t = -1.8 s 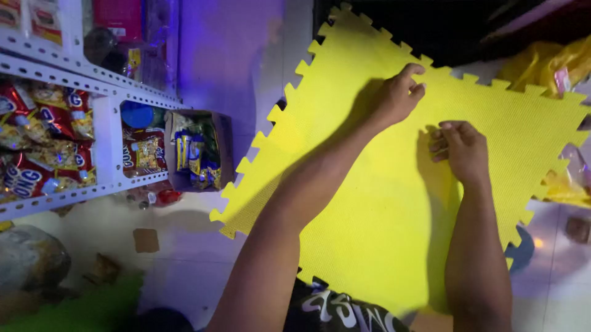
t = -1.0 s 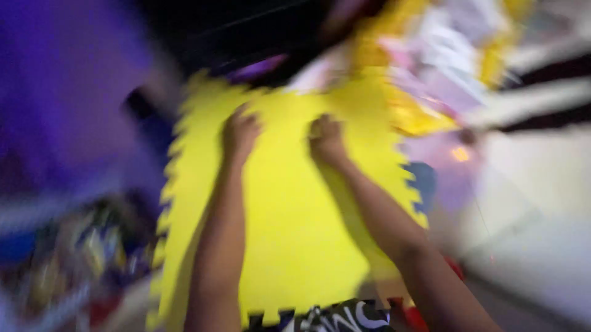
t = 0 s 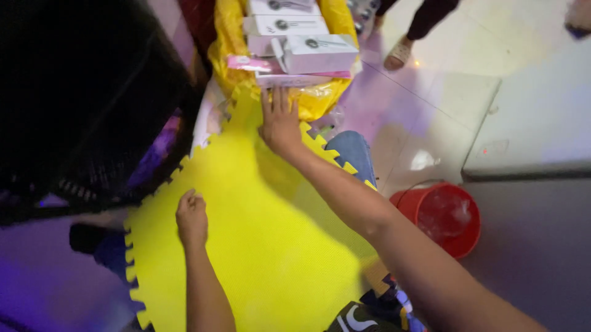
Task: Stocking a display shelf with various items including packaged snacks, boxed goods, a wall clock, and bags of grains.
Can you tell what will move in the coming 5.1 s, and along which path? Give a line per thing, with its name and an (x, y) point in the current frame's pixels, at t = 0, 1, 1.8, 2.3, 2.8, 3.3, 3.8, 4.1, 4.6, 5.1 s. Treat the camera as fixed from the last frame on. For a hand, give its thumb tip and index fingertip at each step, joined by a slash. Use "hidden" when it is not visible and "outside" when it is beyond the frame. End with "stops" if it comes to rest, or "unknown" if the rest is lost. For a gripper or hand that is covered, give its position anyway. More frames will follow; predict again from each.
small white product box: (319, 53) (319, 53) (294, 50) (221, 202) (225, 211) (222, 213) (226, 214) (216, 172) (181, 157) outside
left hand: (199, 198)/(193, 192) (203, 191)/(199, 187) (252, 192)/(237, 181) (207, 187)/(202, 176) (220, 207)/(209, 177) (205, 202)/(181, 176) (198, 191)/(198, 180) (243, 191)/(198, 179) (215, 189)/(172, 167) outside
right hand: (261, 127)/(265, 87) (254, 116)/(260, 97) (306, 77)/(313, 34) (222, 192)/(218, 171) (216, 171)/(205, 163) (210, 179)/(212, 176) (212, 193)/(202, 180) (214, 157)/(203, 139) (214, 180)/(198, 138) outside

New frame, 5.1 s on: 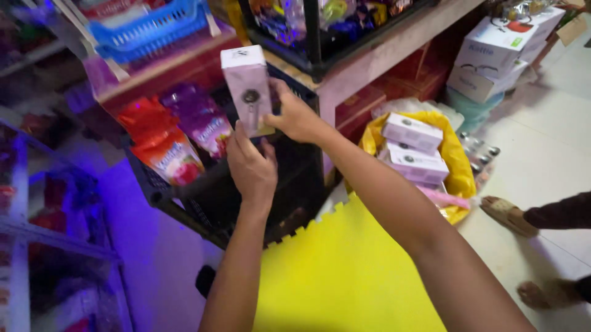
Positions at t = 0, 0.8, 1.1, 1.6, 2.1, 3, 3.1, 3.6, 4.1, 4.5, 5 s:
small white product box: (248, 92) (212, 94) (206, 92) (200, 90) (202, 84) stops
small white product box: (416, 164) (416, 164) (416, 164) (416, 164) (416, 164) (409, 154) (385, 149) (335, 255) (339, 258) stops
left hand: (263, 139)/(237, 122) (283, 144)/(256, 130) (279, 144)/(257, 130) (279, 147)/(258, 130) (285, 149)/(258, 135) (377, 278)/(372, 264) (370, 273)/(365, 259) (332, 260)/(313, 245) (339, 265)/(319, 243) (337, 262)/(317, 243) (334, 259)/(328, 246)
right hand: (261, 119)/(265, 80) (228, 112)/(221, 91) (223, 110)/(212, 81) (223, 112)/(223, 112) (237, 108)/(235, 97) (401, 173)/(416, 150) (376, 174)/(395, 151) (340, 263)/(340, 239) (344, 262)/(338, 246) (342, 253)/(337, 247) (343, 256)/(333, 246)

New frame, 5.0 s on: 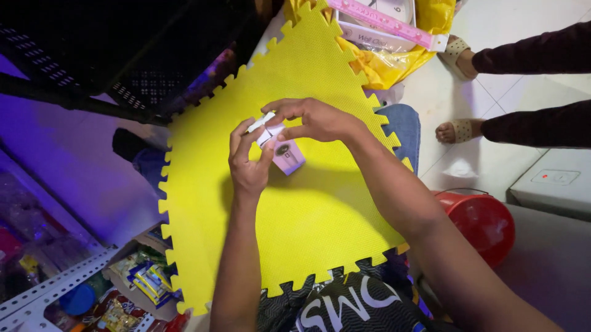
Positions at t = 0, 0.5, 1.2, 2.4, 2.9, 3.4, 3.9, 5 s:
small white product box: (280, 146) (265, 141) hidden outside outside outside outside outside
left hand: (271, 143)/(262, 128) (254, 141)/(231, 119) unknown
right hand: (281, 141)/(269, 128) (270, 136)/(251, 107) unknown

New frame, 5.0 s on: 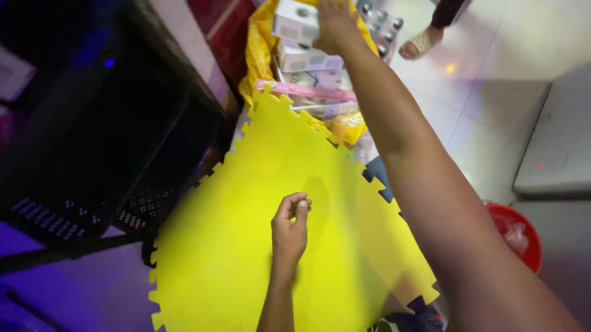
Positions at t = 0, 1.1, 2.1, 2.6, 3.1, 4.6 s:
small white product box: (299, 21) (238, 212) (233, 207) (202, 179) outside outside
left hand: (302, 202)/(304, 197) (264, 217)/(239, 201) (221, 207)/(204, 192) (219, 209)/(205, 197) (9, 142)/outside (57, 111)/(16, 108)
right hand: (312, 45)/outside (244, 207)/(226, 196) (257, 215)/(235, 187) (225, 203)/(206, 168) outside (117, 104)/(109, 90)

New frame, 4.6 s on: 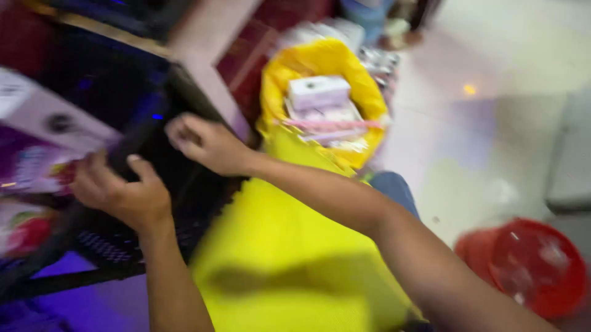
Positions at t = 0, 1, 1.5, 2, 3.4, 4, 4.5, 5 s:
small white product box: (319, 92) (316, 73) (264, 229) (278, 231) (254, 221) (64, 76) (51, 81) (37, 95)
left hand: (142, 152)/(114, 152) (316, 221)/(310, 210) (272, 230)/(248, 223) (291, 232)/(265, 214) (260, 236)/(248, 232) (115, 130)/(63, 116) (131, 132)/(120, 134) (122, 132)/(110, 127)
right hand: (180, 145)/(175, 135) (323, 95)/(333, 65) (278, 235)/(271, 204) (278, 238)/(260, 217) (273, 231)/(252, 201) (101, 102)/(67, 44) (85, 84)/(61, 56) (70, 79)/(69, 77)

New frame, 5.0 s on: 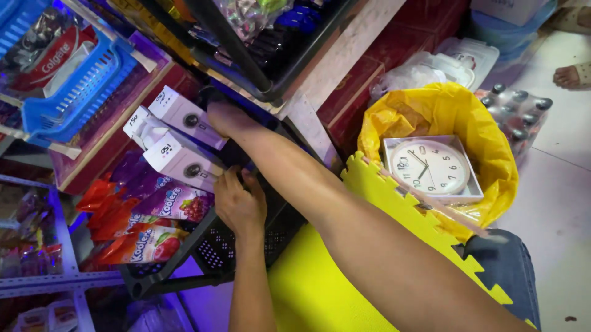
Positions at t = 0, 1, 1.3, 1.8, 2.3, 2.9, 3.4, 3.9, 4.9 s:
small white product box: (188, 118) (213, 120) stops
pink packaged ruler: (439, 207) (439, 207) (439, 207) (439, 207) (457, 196) (467, 175) (485, 186) (504, 192) outside
boxed white wall clock: (429, 167) (429, 167) (429, 167) (429, 167) (429, 167) (426, 150) (439, 151) (459, 199) (459, 199)
left hand: (245, 170)/(236, 166) (260, 180)/(254, 173) (340, 237)/(335, 225) (341, 259)/(337, 251) (354, 255)/(350, 246) (354, 251)/(349, 242) (355, 249)/(353, 241) (389, 250)/(388, 241) (336, 258)/(342, 249)
right hand: (210, 107)/(209, 104) (318, 230)/(318, 221) (355, 248)/(355, 238) (355, 253)/(355, 243) (450, 184)/(442, 158) (445, 148)/(473, 143) (467, 148)/(469, 144) (501, 156)/(502, 155) (393, 191)/(401, 188)

